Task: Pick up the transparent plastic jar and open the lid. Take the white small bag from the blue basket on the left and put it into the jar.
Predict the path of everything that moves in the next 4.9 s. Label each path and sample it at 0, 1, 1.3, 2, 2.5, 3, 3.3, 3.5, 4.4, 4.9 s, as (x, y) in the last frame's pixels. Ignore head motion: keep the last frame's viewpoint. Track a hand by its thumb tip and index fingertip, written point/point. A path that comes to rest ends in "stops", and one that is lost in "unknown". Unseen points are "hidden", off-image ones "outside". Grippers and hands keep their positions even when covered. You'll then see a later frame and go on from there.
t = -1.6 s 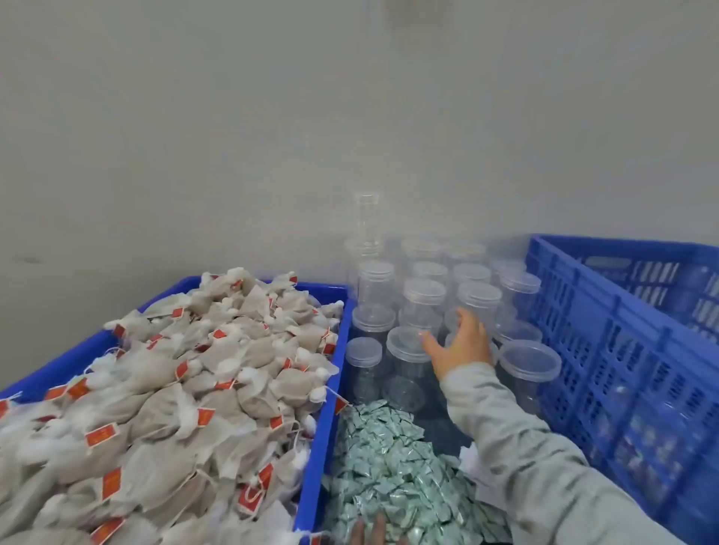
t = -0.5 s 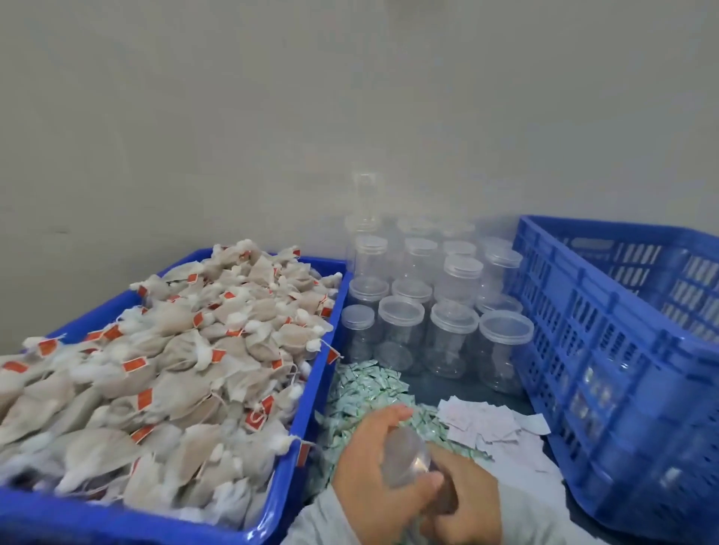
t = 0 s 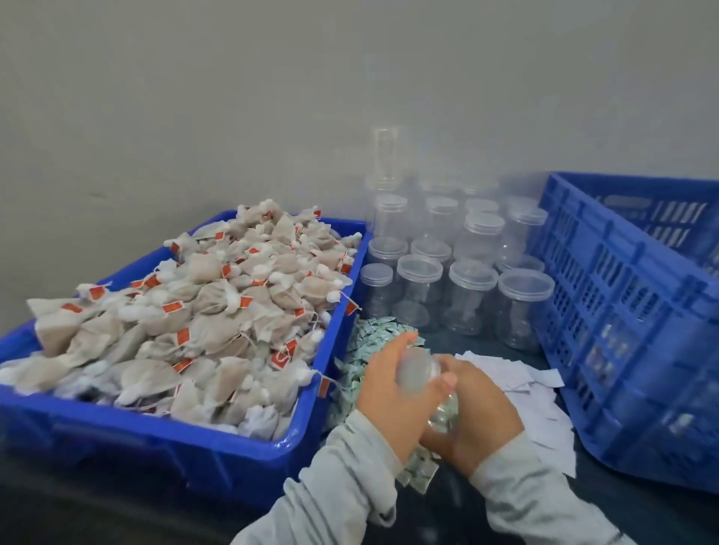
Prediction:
clear plastic jar: (433, 396) (506, 405) (492, 415) (426, 389) (407, 356) (411, 364) stops
clear round jar lid: (416, 372) (428, 359) (445, 346) stops
white tea bag with red tag: hidden hidden hidden (309, 278) (406, 339) (415, 382) stops
white tea bag with red tag: hidden hidden hidden hidden hidden hidden (317, 262) (335, 256) (412, 349) (411, 350)
left hand: (456, 380)/(426, 327) (444, 371)/(410, 342) (444, 336)/(414, 297) (312, 284)/(309, 275) (392, 316)/(398, 303) (324, 288)/(328, 279) (320, 272)/(322, 267) (325, 251)/(329, 257) (286, 280)/(287, 276) (291, 236)/(287, 248)
right hand: (407, 419)/(408, 367) (464, 423)/(508, 378) (450, 435)/(489, 395) (402, 427)/(424, 374) (381, 387)/(414, 335) (383, 400)/(417, 347) stops

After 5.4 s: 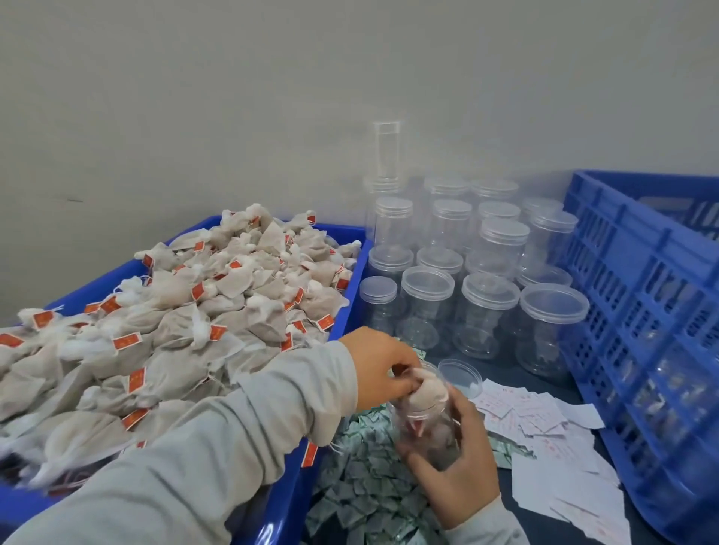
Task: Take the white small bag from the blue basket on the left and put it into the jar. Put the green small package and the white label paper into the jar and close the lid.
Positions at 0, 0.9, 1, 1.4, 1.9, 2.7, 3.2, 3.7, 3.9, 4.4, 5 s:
clear plastic jar: (428, 425) (426, 413) (426, 413) (421, 413) (425, 422) (424, 379) (401, 423) (417, 447) stops
white tea bag with red tag: (427, 396) (416, 394) (417, 394) (412, 393) hidden hidden hidden hidden hidden hidden hidden
white tea bag with red tag: hidden (271, 311) (268, 309) (317, 288) (424, 392) (431, 374) (411, 443) (425, 454) (426, 453) (422, 460) (428, 453)
small green packet: hidden hidden hidden hidden hidden hidden hidden (460, 472) (460, 469) (412, 444) (412, 445)
left hand: (419, 369)/(418, 368) (274, 305)/(264, 298) (269, 301)/(258, 296) (307, 261)/(313, 264) (426, 374)/(435, 369) (457, 427)/(407, 316) (453, 494)/(412, 416) (467, 519)/(420, 438) (468, 524)/(417, 435) (466, 520)/(409, 425) (464, 520)/(404, 426)
right hand: (392, 449)/(429, 382) (391, 455)/(429, 387) (392, 453)/(431, 388) (388, 456)/(427, 386) (390, 459)/(430, 385) (387, 450)/(439, 368) (436, 434)/(424, 426) (447, 471)/(451, 455) (454, 464)/(455, 454) (406, 437)/(396, 426) (537, 467)/(539, 437)

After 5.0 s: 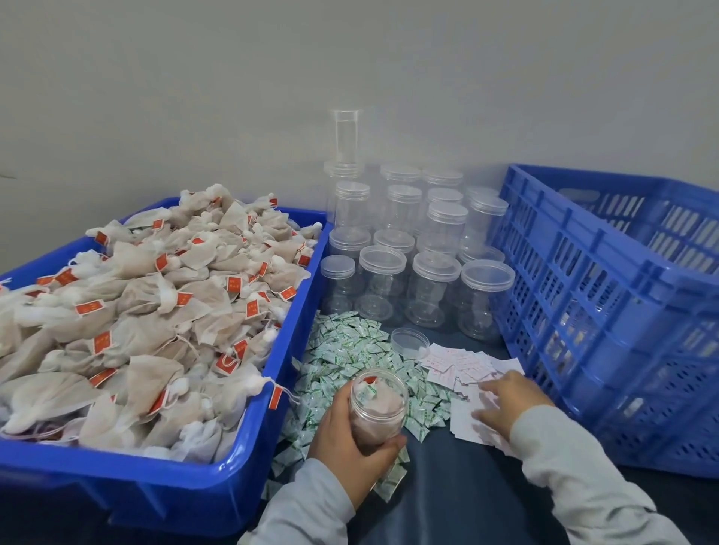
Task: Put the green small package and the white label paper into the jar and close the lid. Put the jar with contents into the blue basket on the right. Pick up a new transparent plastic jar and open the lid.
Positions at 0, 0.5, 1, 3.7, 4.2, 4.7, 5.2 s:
clear plastic jar: (377, 411) (374, 411) (373, 419) (575, 333) hidden hidden hidden
clear plastic jar: (443, 233) (443, 233) (443, 233) (443, 233) (437, 288) (427, 374) (437, 482)
clear round jar lid: (447, 211) (447, 211) (447, 211) (447, 211) (434, 263) (414, 338) (414, 465)
white label paper: (479, 398) (489, 390) (368, 398) hidden hidden hidden hidden
left hand: (408, 445)/(360, 379) (407, 448)/(362, 379) (402, 449)/(375, 390) unknown
right hand: (470, 408)/(473, 385) (493, 392)/(486, 379) (352, 376)/(354, 372) unknown

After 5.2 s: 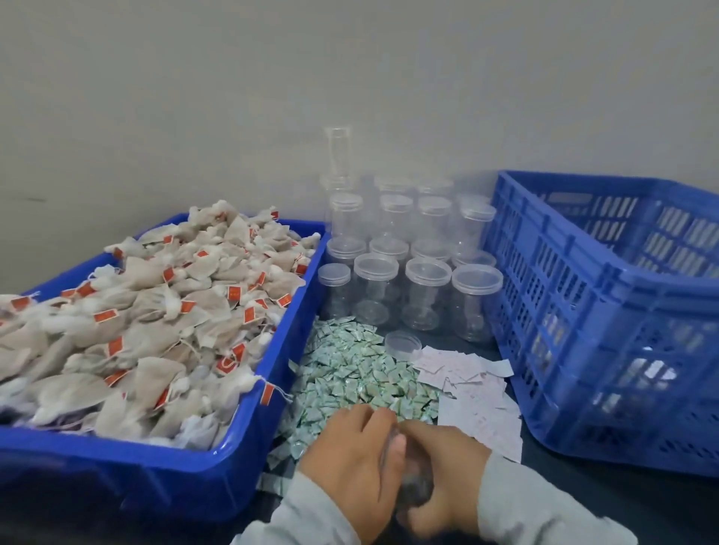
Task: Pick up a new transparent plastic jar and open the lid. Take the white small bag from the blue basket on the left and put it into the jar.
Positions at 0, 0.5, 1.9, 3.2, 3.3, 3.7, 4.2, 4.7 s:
clear plastic jar: (413, 472) (424, 447) (348, 379) (343, 368) (343, 370) (350, 367) stops
clear round jar lid: (390, 455) (397, 443) (375, 332) stops
white tea bag with red tag: hidden hidden hidden (320, 301) (335, 324) (356, 383) stops
white tea bag with red tag: hidden hidden hidden hidden hidden hidden (256, 328) (286, 275)
left hand: (401, 437)/(399, 417) (419, 480)/(423, 399) (264, 299)/(267, 283) (314, 293)/(311, 287) (328, 317)/(325, 310) (349, 327)/(355, 326) (257, 329)/(260, 317) (265, 250)/(270, 251)
right hand: (390, 503)/(381, 437) (419, 482)/(404, 397) (310, 410)/(347, 355) (312, 402)/(340, 355) (315, 400)/(341, 354) (318, 400)/(346, 350) (322, 398)/(348, 352) (316, 400)/(344, 355)

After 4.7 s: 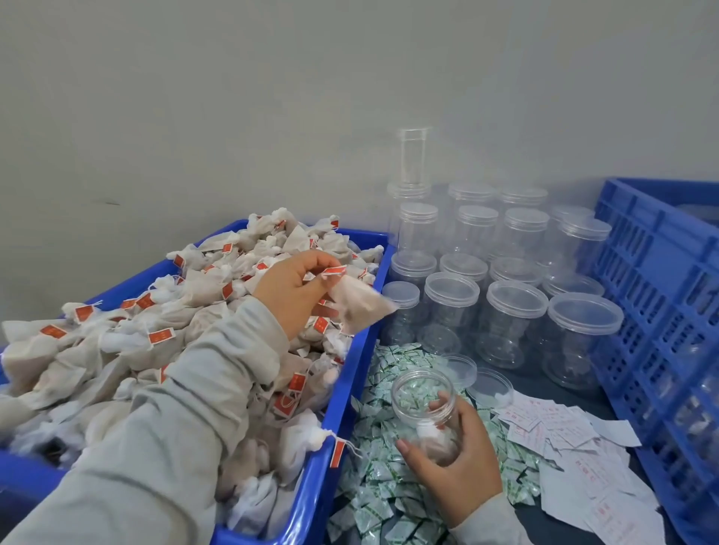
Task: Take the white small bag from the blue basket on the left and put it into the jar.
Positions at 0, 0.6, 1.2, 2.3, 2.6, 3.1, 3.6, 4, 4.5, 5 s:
clear plastic jar: (427, 417) (428, 419) (426, 423) (428, 417) (419, 420) (421, 426) (422, 432) (438, 412) (441, 412) (432, 412)
white tea bag with red tag: (358, 301) (409, 377) (422, 406) (425, 405) (414, 407) hidden hidden hidden hidden hidden
white tea bag with red tag: hidden hidden hidden (329, 298) (376, 311) (411, 393) (414, 413) (436, 398) (438, 397) (434, 413)
white tea bag with red tag: hidden hidden hidden hidden (349, 338) (377, 376) (376, 434) (376, 434) (390, 430) (427, 349)
left hand: (336, 270)/(343, 272) (402, 348)/(403, 352) (415, 396)/(433, 384) (300, 265)/(297, 265) (350, 273)/(359, 280) (410, 342)/(413, 347) (414, 411)/(427, 389) (409, 344)/(433, 340) (388, 394)/(380, 394) (411, 332)/(413, 334)
right hand: (388, 457)/(422, 402) (388, 453)/(422, 399) (385, 454)/(424, 402) (388, 458)/(429, 405) (382, 461)/(420, 407) (379, 460)/(417, 403) (380, 463)/(415, 404) (396, 440)/(433, 390) (404, 442)/(439, 389) (396, 442)/(435, 392)

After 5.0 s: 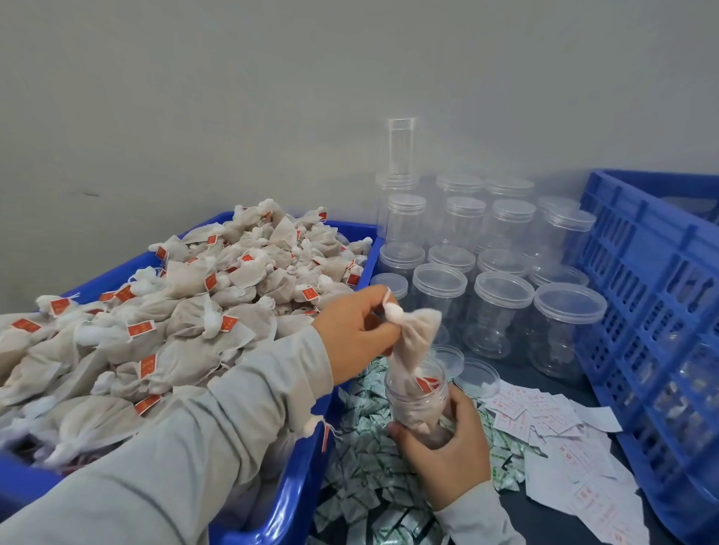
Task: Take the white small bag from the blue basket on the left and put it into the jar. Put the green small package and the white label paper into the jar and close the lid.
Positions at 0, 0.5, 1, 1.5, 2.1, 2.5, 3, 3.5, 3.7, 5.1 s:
clear plastic jar: (419, 401) (420, 414) (419, 424) (437, 394) (398, 343) (400, 349) (402, 359) (405, 362) (406, 364) (400, 362)
white tea bag with red tag: (411, 336) (420, 393) (420, 413) (437, 377) (398, 327) (400, 334) (405, 343) (411, 353) (411, 353) hidden
small green packet: hidden hidden hidden hidden (448, 435) (444, 433) (395, 347) hidden hidden hidden
white label paper: hidden hidden hidden hidden hidden hidden hidden (514, 417) (514, 417) (405, 352)
left hand: (397, 322)/(399, 323) (412, 368)/(425, 372) (418, 402)/(425, 404) (443, 420)/(440, 340) (424, 358)/(406, 310) (427, 369)/(407, 317) (423, 384)/(415, 330) (428, 390)/(414, 325) (430, 392)/(417, 326) (417, 400)/(414, 340)
right hand: (383, 432)/(422, 382) (381, 436)/(420, 385) (386, 446)/(412, 389) (392, 423)/(433, 369) (443, 422)/(439, 413) (424, 421)/(429, 418) (399, 330)/(387, 323) (514, 355)/(499, 339) (511, 424)/(516, 396) (417, 401)/(394, 366)

